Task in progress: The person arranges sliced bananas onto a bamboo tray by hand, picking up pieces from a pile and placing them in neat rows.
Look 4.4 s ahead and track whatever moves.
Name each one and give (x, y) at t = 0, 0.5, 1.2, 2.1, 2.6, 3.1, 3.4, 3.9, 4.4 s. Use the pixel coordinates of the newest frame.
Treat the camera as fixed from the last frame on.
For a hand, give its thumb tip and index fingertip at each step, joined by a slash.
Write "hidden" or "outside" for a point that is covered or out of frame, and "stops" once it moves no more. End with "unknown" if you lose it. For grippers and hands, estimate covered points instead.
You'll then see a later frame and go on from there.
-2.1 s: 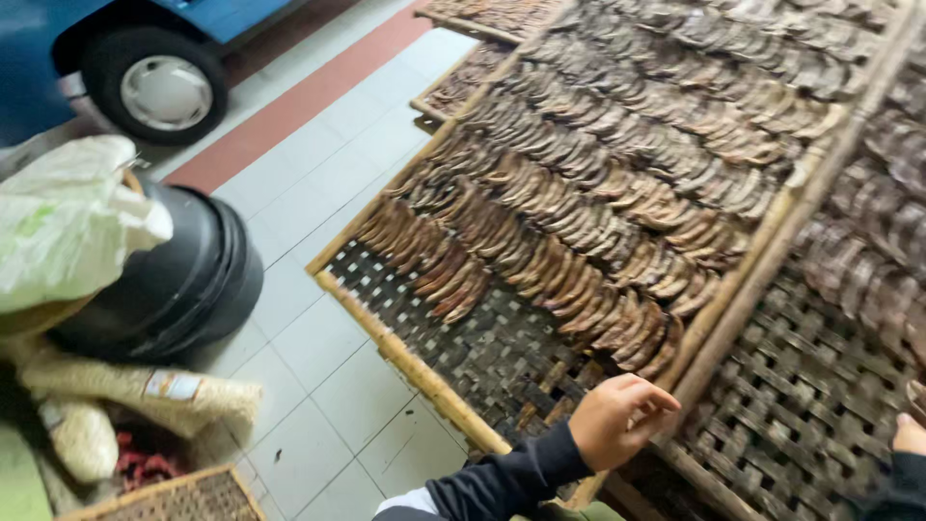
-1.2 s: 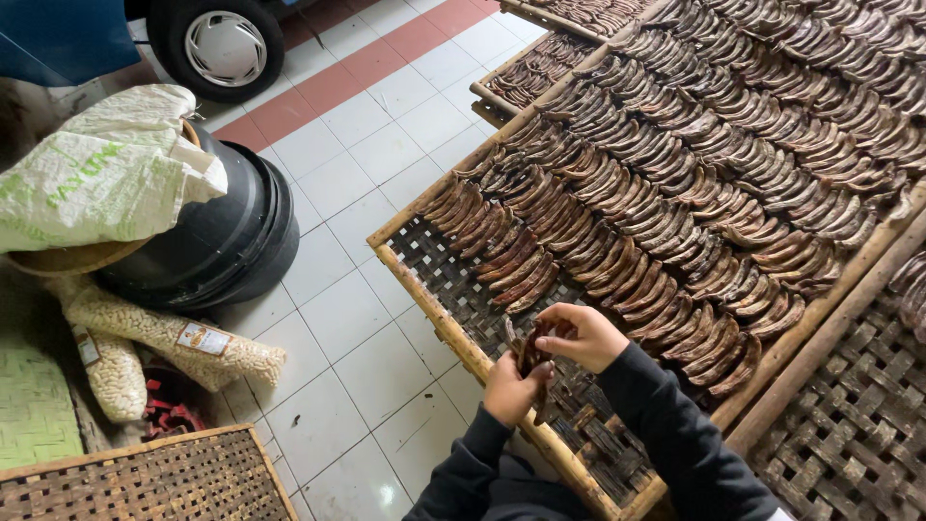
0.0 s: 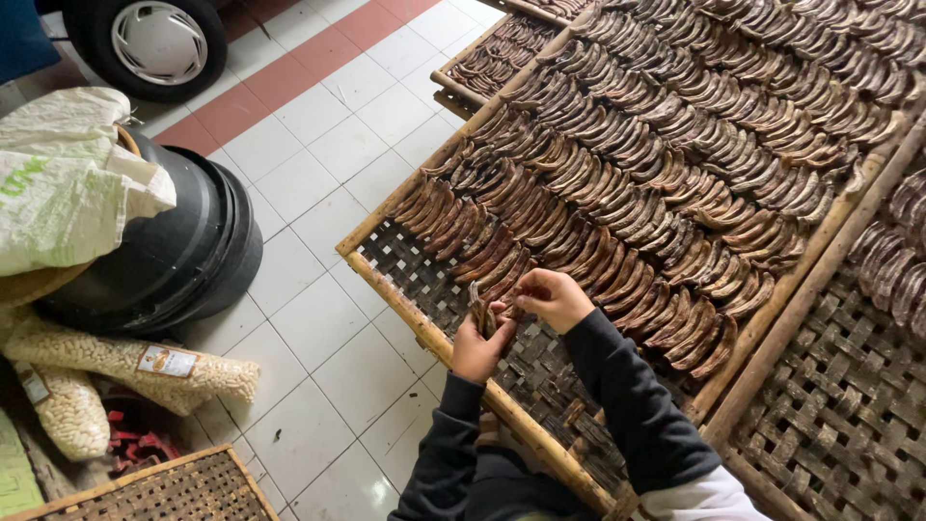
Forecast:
bunch of dried banana slices: (482, 314) (482, 309) (494, 313) (505, 315) (499, 314) (516, 326) (521, 324) (534, 302) (502, 315)
left hand: (512, 326)/(502, 310) (505, 324)/(483, 324) (520, 330)/(510, 298) (532, 327)/(512, 303) (517, 325)/(503, 303) (534, 348)/(518, 310) (533, 341)/(518, 310) (534, 330)/(526, 303) (513, 332)/(503, 308)
right hand: (514, 300)/(516, 292) (541, 288)/(549, 281) (527, 311)/(525, 297) (534, 322)/(549, 307) (533, 310)/(547, 302) (565, 313)/(576, 302) (569, 305)/(572, 300) (540, 325)/(543, 312) (564, 324)/(577, 316)

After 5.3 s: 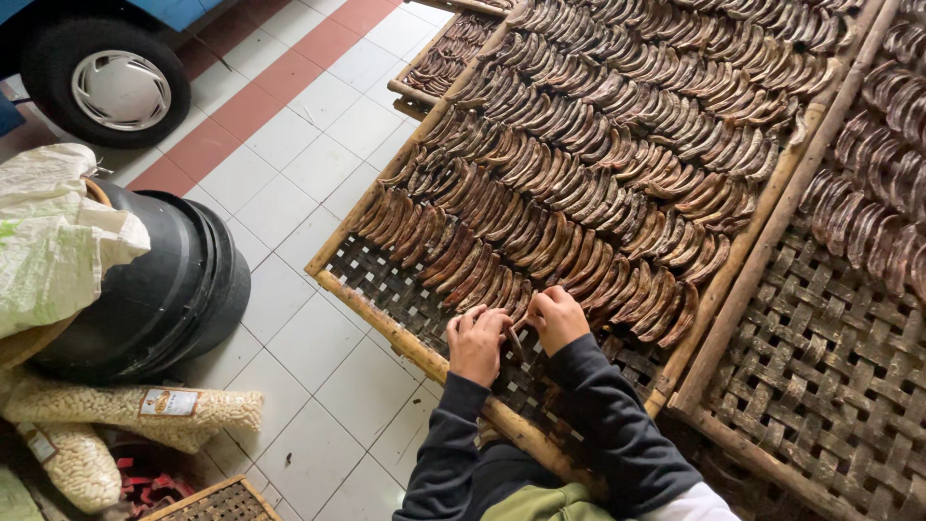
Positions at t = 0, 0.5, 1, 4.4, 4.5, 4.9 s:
bunch of dried banana slices: (511, 336) (518, 299) (532, 320) hidden hidden hidden
left hand: (500, 335)/(508, 322) (515, 324)/(498, 300) (513, 329)/(508, 312) unknown
right hand: (530, 316)/(534, 308) (550, 309)/(548, 295) (535, 329)/(547, 319) outside outside outside

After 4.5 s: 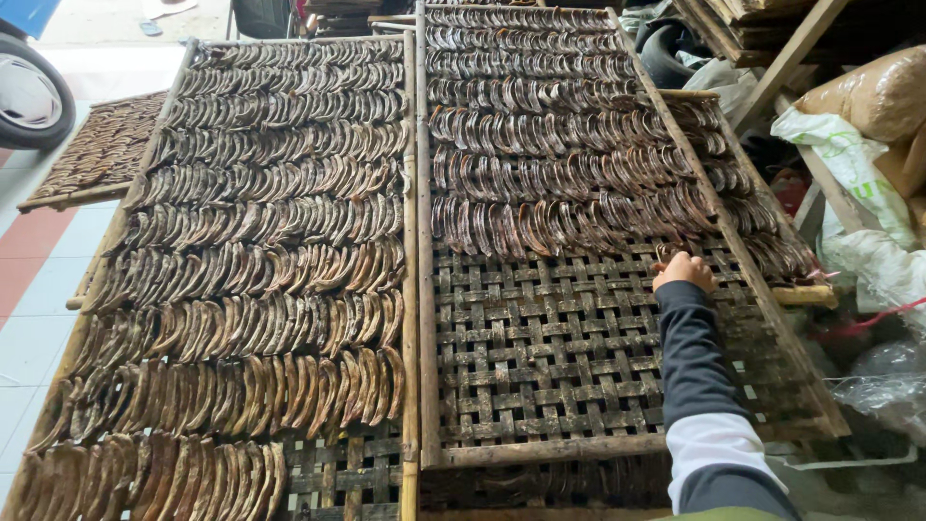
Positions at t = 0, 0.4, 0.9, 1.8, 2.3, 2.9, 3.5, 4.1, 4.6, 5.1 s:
bunch of dried banana slices: (667, 255) (697, 245) (336, 479) outside outside outside (237, 518) outside (274, 520) outside
right hand: (662, 271)/(684, 258) (652, 266)/(665, 251) (336, 465)/(329, 439) (293, 481)/(298, 461) (283, 488)/(287, 466) (301, 485)/(301, 474) (318, 468)/(321, 463) (311, 502)/(307, 494) (307, 459)/(300, 449) (265, 478)/(266, 461)

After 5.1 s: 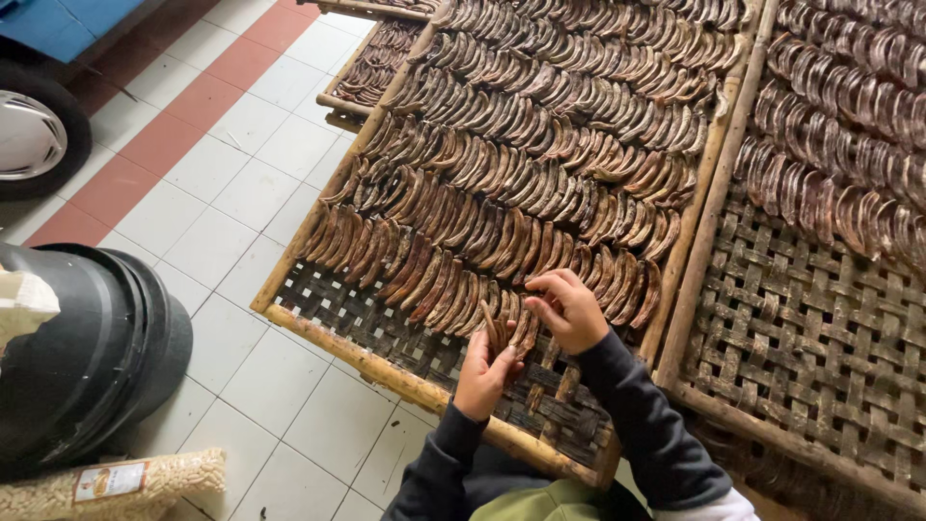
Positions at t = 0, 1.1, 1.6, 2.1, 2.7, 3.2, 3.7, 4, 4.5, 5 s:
bunch of dried banana slices: (499, 333) (506, 336) (505, 338) (526, 336) (467, 325) (478, 326) (508, 345) (517, 344) (500, 335) (498, 321)
left hand: (515, 344)/(513, 327) (522, 345)/(502, 321) (517, 348)/(503, 327) (528, 345)/(523, 322) (467, 324)/(456, 301) (491, 332)/(474, 307) (527, 358)/(507, 323) (525, 356)/(512, 325) (514, 342)/(499, 316) (503, 333)/(501, 316)
right hand: (530, 302)/(533, 289) (551, 325)/(552, 309) (541, 308)/(548, 297) (540, 334)/(543, 316) (569, 331)/(567, 320) (583, 319)/(579, 315) (573, 332)/(554, 327) (558, 324)/(547, 315) (547, 317)/(549, 313) (562, 339)/(554, 328)

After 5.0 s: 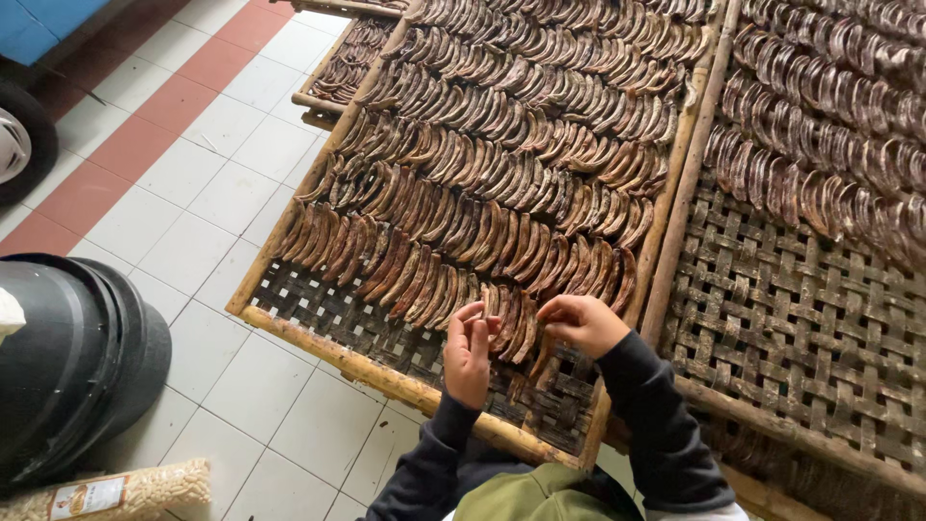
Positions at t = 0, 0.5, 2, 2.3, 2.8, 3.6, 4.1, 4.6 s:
bunch of dried banana slices: (482, 311) (534, 335) hidden hidden hidden hidden hidden hidden
dried banana slice: hidden hidden (735, 140) (724, 145) (622, 231) (602, 306) (630, 275) (630, 275)
bunch of dried banana slices: hidden hidden hidden hidden hidden hidden (731, 143) (778, 158)
left hand: (487, 323)/(485, 306) (536, 351)/(527, 325) (554, 357)/(549, 334) (571, 353)/(562, 326) (568, 342)/(566, 323) (561, 306)/(560, 297) (568, 345)/(556, 317) (583, 317)/(571, 300)
right hand: (547, 328)/(539, 317) (539, 310)/(536, 296) (713, 157)/(718, 137) (718, 139)/(725, 146) (648, 260)/(635, 251) (574, 349)/(572, 342) (688, 207)/(685, 212) (718, 136)/(734, 134)

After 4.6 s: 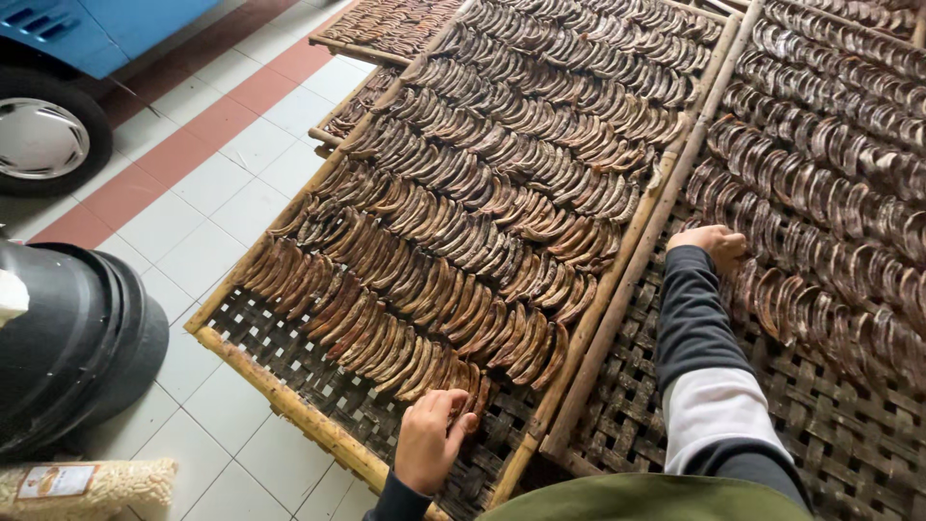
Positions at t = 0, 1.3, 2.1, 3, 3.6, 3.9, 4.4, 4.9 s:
bunch of dried banana slices: (732, 265) (411, 408) (387, 460) (339, 425) (435, 447) (413, 418) (421, 385) (502, 380)
dried banana slice: hidden hidden hidden (461, 475) (470, 405) hidden hidden hidden
dried banana slice: hidden hidden hidden hidden hidden hidden (480, 408) (483, 430)
left hand: (470, 416)/(461, 395) (414, 373)/(434, 359) (411, 417)/(446, 403) (385, 403)/(377, 385) (448, 464)/(438, 423) (428, 426)/(432, 399) (449, 400)/(445, 372) (496, 387)/(507, 363)
right hand: (679, 229)/(697, 230) (500, 443)/(472, 408) (435, 500)/(419, 488) (494, 450)/(483, 435) (467, 406)/(472, 380) (449, 417)/(449, 392) (515, 433)/(523, 424) (467, 462)/(480, 448)

